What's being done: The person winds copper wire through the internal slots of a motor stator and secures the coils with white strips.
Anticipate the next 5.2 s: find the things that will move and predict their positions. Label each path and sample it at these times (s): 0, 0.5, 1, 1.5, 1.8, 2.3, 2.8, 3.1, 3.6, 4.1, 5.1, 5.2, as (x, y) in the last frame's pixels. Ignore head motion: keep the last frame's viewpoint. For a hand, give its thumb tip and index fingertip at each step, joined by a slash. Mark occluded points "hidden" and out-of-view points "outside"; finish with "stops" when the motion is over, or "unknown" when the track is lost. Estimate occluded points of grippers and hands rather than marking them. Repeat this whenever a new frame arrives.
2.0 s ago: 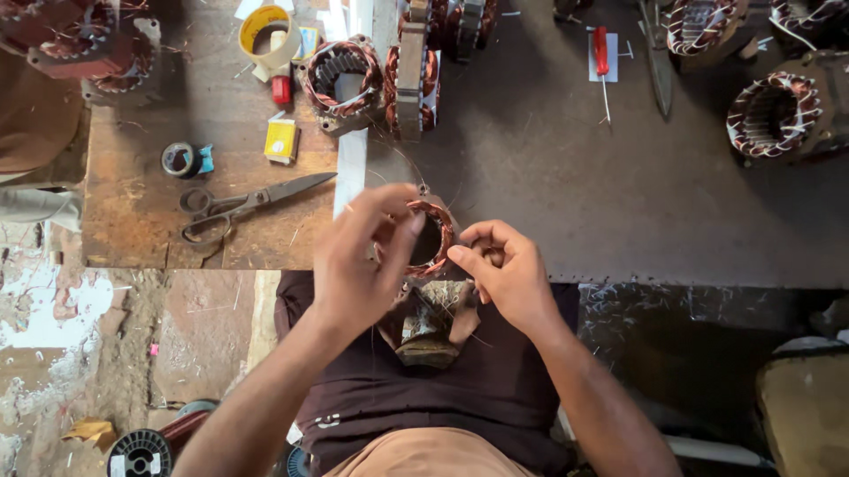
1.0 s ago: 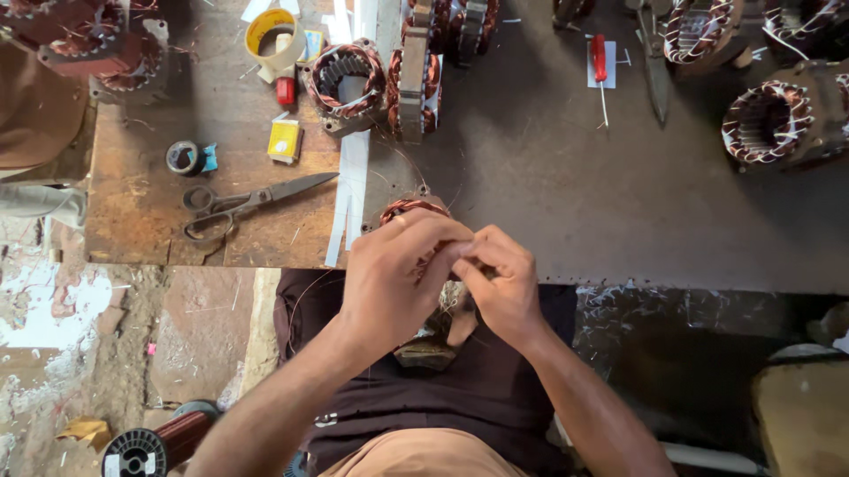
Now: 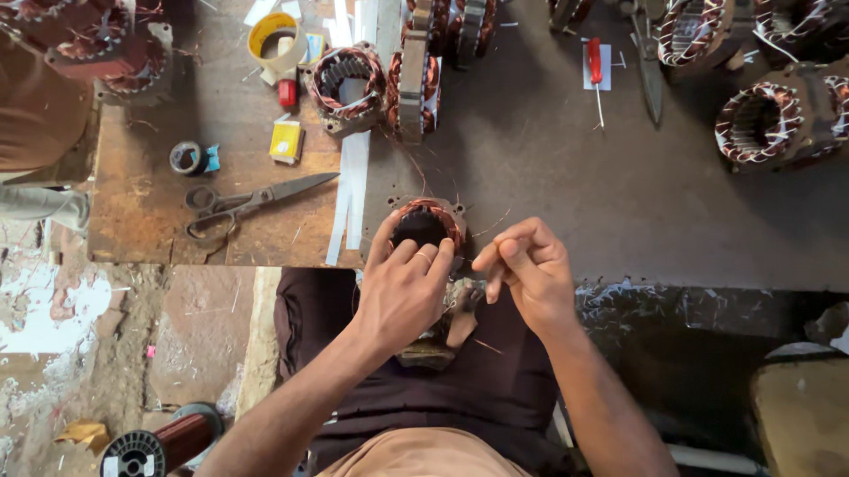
copper-wound motor stator: (424, 235) (431, 231) (428, 237) (429, 237) (424, 236) (428, 244) (423, 240) (421, 233) (417, 235) (415, 239) (449, 227) (435, 226)
left hand: (436, 272)/(446, 238) (447, 267)/(435, 260) (455, 288)/(463, 273) (439, 277)/(439, 264) (442, 280)/(447, 252) (458, 404)/(463, 365) (460, 285)/(471, 224) (408, 284)/(444, 240) (448, 264)/(440, 231) (469, 351)/(479, 319) (456, 448)/(464, 427) (415, 335)/(411, 324)
right hand: (512, 242)/(504, 243) (497, 307)/(484, 321) (515, 269)/(501, 253) (507, 278)/(498, 276) (486, 346)/(472, 344) (492, 271)/(491, 252) (529, 245)/(520, 249) (490, 355)/(470, 352) (524, 331)/(519, 327) (553, 318)/(545, 313) (458, 277)/(445, 244) (470, 275)/(446, 248)

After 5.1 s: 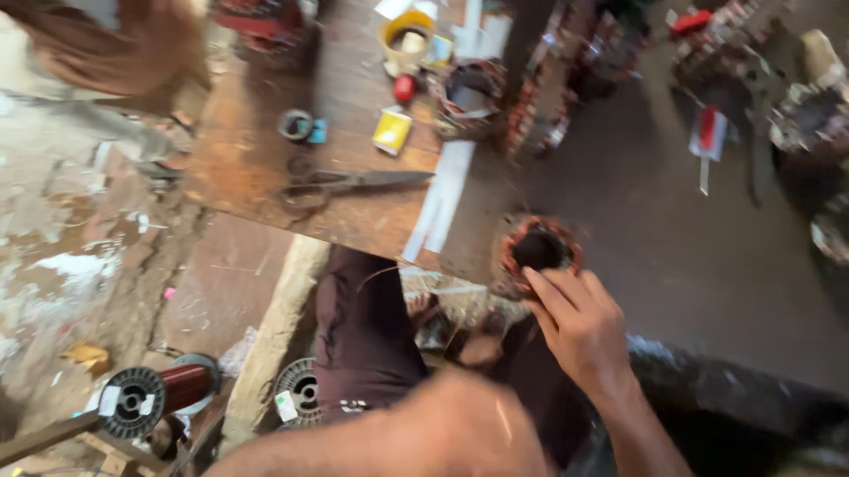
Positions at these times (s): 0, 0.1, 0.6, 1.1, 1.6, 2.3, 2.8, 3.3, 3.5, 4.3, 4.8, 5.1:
copper-wound motor stator: (539, 253) (531, 249) (545, 266) (545, 266) (551, 268) (568, 267) (568, 267) (568, 267) (546, 263) (560, 247) stops
white insulation strip: hidden hidden hidden hidden hidden hidden hidden hidden (422, 232) (513, 434) (728, 370) (823, 332)
left hand: (529, 473)/(538, 454) (505, 350)/(500, 337) (474, 315)/(477, 321) (527, 304)/(541, 296) (559, 260)/(578, 257) (590, 240)/(598, 253) (479, 223)/(493, 182) (457, 292)/(482, 278) (406, 220)/(410, 209) (502, 404)/(511, 399) (374, 153)/(336, 120) (549, 317)/(555, 200)
right hand: (530, 303)/(531, 268) (549, 306)/(537, 273) (548, 299)/(541, 286) (527, 213)/(541, 208) (668, 244)/(658, 246) (659, 251)/(671, 248) (657, 249)/(665, 242) (689, 279)/(689, 267) (558, 313)/(578, 266) (575, 390)/(583, 360) (734, 329)/(738, 318) outside

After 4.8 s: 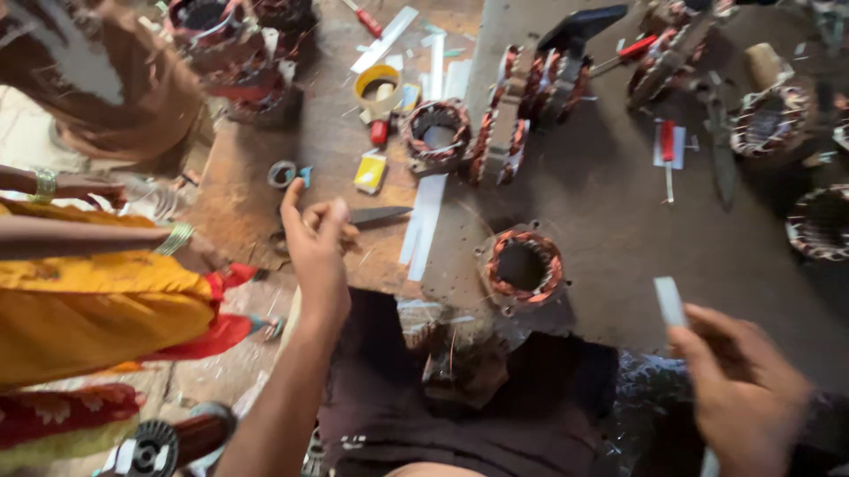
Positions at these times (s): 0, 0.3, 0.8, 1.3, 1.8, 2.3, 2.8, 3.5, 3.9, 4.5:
copper-wound motor stator: (523, 266) (521, 271) (515, 276) (511, 277) (514, 278) (515, 286) (522, 291) (519, 294) (519, 293) (527, 285)
white insulation strip: (687, 364) (763, 317) (593, 335) (537, 252) (611, 396) (558, 373) (571, 389) (537, 379) (533, 367) hidden
left hand: (337, 199)/(304, 175) (515, 332)/(503, 223) (516, 330)/(520, 234) (514, 330)/(522, 243) (514, 329)/(533, 242) (536, 337)/(528, 246) (544, 303)/(544, 271) (521, 330)/(543, 255) (519, 322)/(540, 256) (516, 331)/(548, 249)
right hand: (687, 324)/(687, 313) (783, 280)/(799, 274) (563, 267)/(561, 249) (549, 270)/(546, 249) (558, 278)/(540, 249) (559, 291)/(552, 265) (563, 283)/(550, 265) (553, 317)/(548, 270) (547, 327)/(549, 266) (568, 282)/(572, 267)

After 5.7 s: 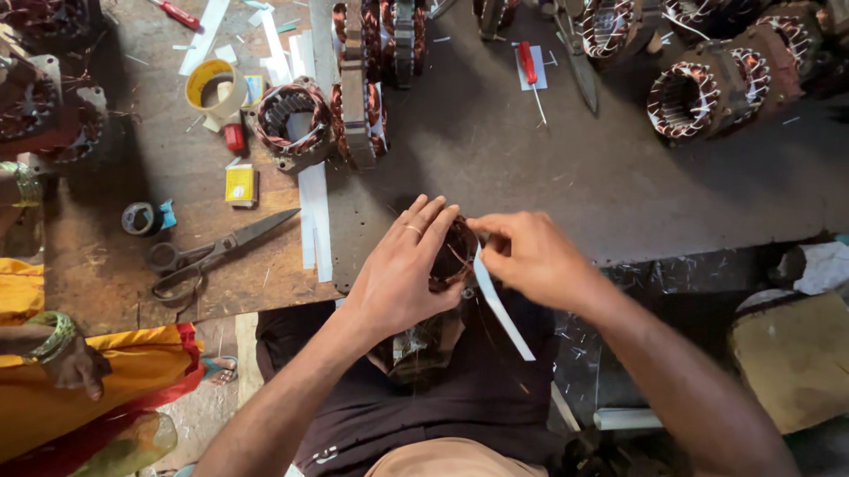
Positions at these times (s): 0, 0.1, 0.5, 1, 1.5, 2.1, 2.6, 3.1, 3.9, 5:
copper-wound motor stator: (448, 253) (450, 252) (448, 242) (442, 247) (443, 250) (442, 250) (437, 250) (444, 250) (440, 251) (430, 249)
white insulation strip: (497, 305) (479, 311) (479, 303) (480, 272) (480, 240) (461, 294) (468, 265) (475, 236) (470, 252) hidden
left hand: (457, 284)/(450, 205) (457, 281)/(451, 204) (440, 290)/(462, 198) (445, 299)/(443, 210) (442, 311)/(408, 204) (455, 268)/(443, 192) (441, 303)/(443, 209) (471, 286)/(451, 215) (464, 305)/(420, 201) (471, 184)/(464, 212)
right hand: (488, 253)/(471, 222) (482, 268)/(469, 221) (482, 252)/(483, 216) (479, 248)/(474, 231) (488, 232)/(472, 220) (469, 288)/(473, 225) (471, 242)/(472, 222) (485, 254)/(475, 230) (488, 260)/(480, 246) (488, 262)/(488, 237)

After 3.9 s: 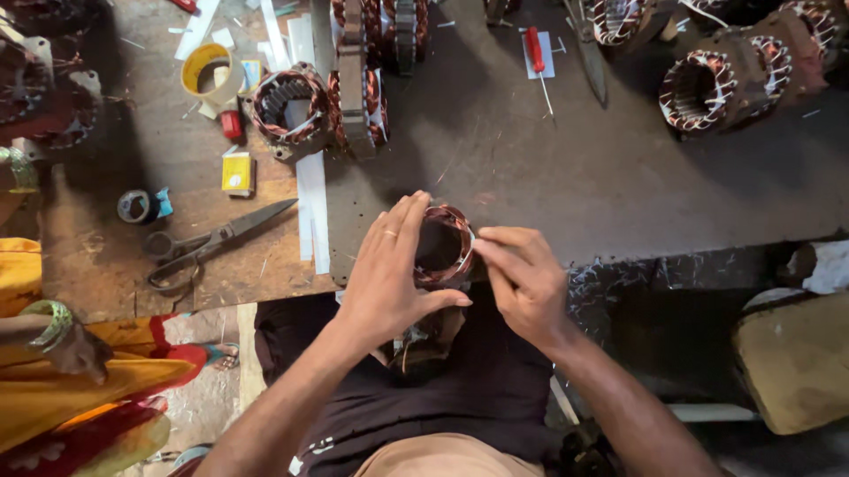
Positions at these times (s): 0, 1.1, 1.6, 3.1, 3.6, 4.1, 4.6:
copper-wound motor stator: (439, 245) (428, 243) (424, 236) stops
left hand: (463, 300)/(419, 194) (470, 177)/(463, 206) (336, 344)/(340, 351) (416, 299)/(432, 293) (422, 301)/(457, 299) (441, 316)/(466, 313) (466, 324)/(477, 332)
right hand: (488, 255)/(480, 240) (488, 257)/(489, 231) (360, 236)/(409, 160) (408, 267)/(430, 240) (449, 354)/(444, 346) (480, 302)/(466, 303) (484, 318)/(479, 305)

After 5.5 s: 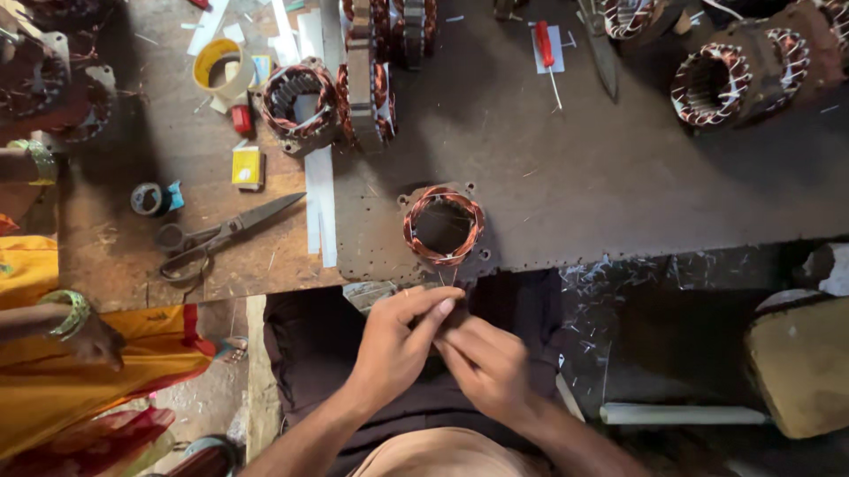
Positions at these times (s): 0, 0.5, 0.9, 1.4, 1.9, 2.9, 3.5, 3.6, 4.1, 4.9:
left hand: (452, 306)/(460, 293) (432, 332)/(453, 297) (438, 319)/(456, 301) (398, 315)/(381, 275) (409, 295)/(439, 300) (418, 317)/(426, 324) (424, 314)/(448, 315) (402, 279)/(442, 288) (449, 344)/(454, 350) (431, 305)/(440, 302)
right hand: (451, 332)/(457, 329) (464, 318)/(460, 310) (488, 299)/(481, 291) (461, 316)/(461, 295) (504, 274)/(501, 273) (633, 235)/(641, 229) (487, 295)/(470, 298) (465, 337)/(449, 333) (453, 330)/(447, 311) (434, 309)/(439, 308)

